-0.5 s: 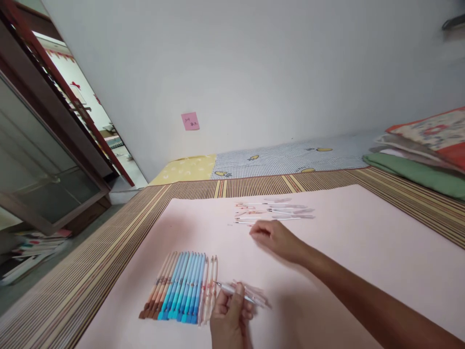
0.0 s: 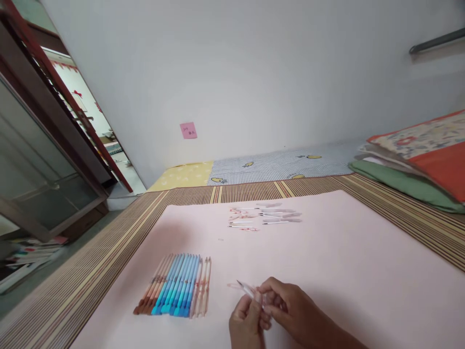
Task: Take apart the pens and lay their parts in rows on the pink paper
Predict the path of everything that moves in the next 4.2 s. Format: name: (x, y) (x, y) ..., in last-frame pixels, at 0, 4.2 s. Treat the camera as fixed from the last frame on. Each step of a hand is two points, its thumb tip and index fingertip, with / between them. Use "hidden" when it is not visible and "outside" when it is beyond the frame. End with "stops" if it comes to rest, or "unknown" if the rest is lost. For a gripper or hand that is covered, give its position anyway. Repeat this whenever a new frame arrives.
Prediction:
white pen with clear barrel: (251, 292) (240, 233)
right hand: (265, 307)/(258, 303) (254, 234)/(251, 236)

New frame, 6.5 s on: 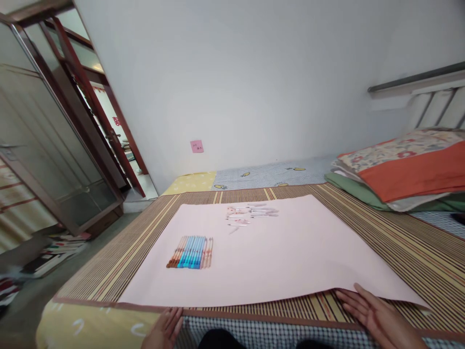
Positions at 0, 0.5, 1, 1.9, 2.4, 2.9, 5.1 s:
right hand: (348, 287)/(349, 285) (379, 281)/(391, 279) (385, 284)/(400, 283) unknown

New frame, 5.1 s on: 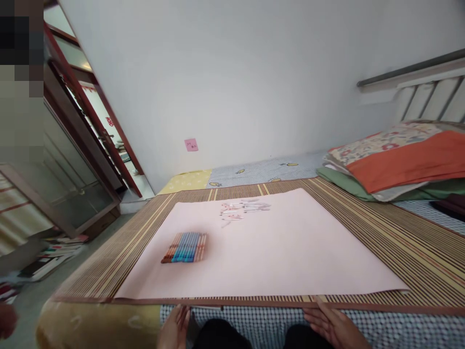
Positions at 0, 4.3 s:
left hand: (183, 307)/(180, 303) (296, 275)/(296, 266)

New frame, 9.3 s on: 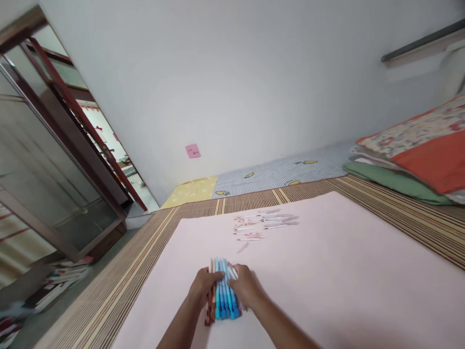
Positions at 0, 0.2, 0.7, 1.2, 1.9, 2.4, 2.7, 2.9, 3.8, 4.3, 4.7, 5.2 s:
bunch of blue and brown pens: (222, 291) (234, 293) (232, 295) (221, 290) (215, 289) stops
pink patterned pen: (236, 278) (247, 279) (259, 287) (261, 289) (260, 277) (257, 272) (259, 271) (262, 269) (266, 267) (273, 267) (268, 268) (270, 270)
second pink patterned pen: (233, 279) (243, 281) (256, 293) (271, 286) stops
right hand: (232, 281)/(228, 275) (246, 287)/(241, 273) (266, 301)/(262, 285) (273, 309)/(269, 301) (277, 284)/(278, 293) (264, 267)/(265, 284) (264, 269)/(267, 281) (265, 267)/(265, 274) (276, 265)/(278, 270) (278, 267)/(279, 269) (276, 267)/(276, 267) (275, 267)/(273, 268)

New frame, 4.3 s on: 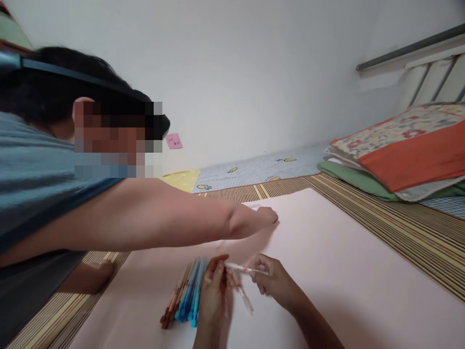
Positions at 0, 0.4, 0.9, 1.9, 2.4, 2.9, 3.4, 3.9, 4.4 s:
pink patterned pen: (245, 269) (240, 271) (241, 273) (240, 276) (240, 276) (236, 279) (241, 277) (246, 274) (255, 274)
left hand: (224, 259)/(227, 256) (221, 259)/(224, 272) (220, 261)/(221, 272) (227, 265)/(225, 267) (232, 269)/(230, 273) (227, 271)/(224, 276) (218, 268)/(214, 274) (226, 269)/(222, 263) (237, 272)/(232, 262)
right hand: (250, 272)/(250, 274) (247, 273)/(247, 273) (246, 273)/(244, 274) (247, 279)/(244, 284) (245, 278)/(241, 280) (244, 285)/(242, 289) (256, 282)/(255, 286) (258, 281)/(261, 284) (267, 274)/(267, 280)

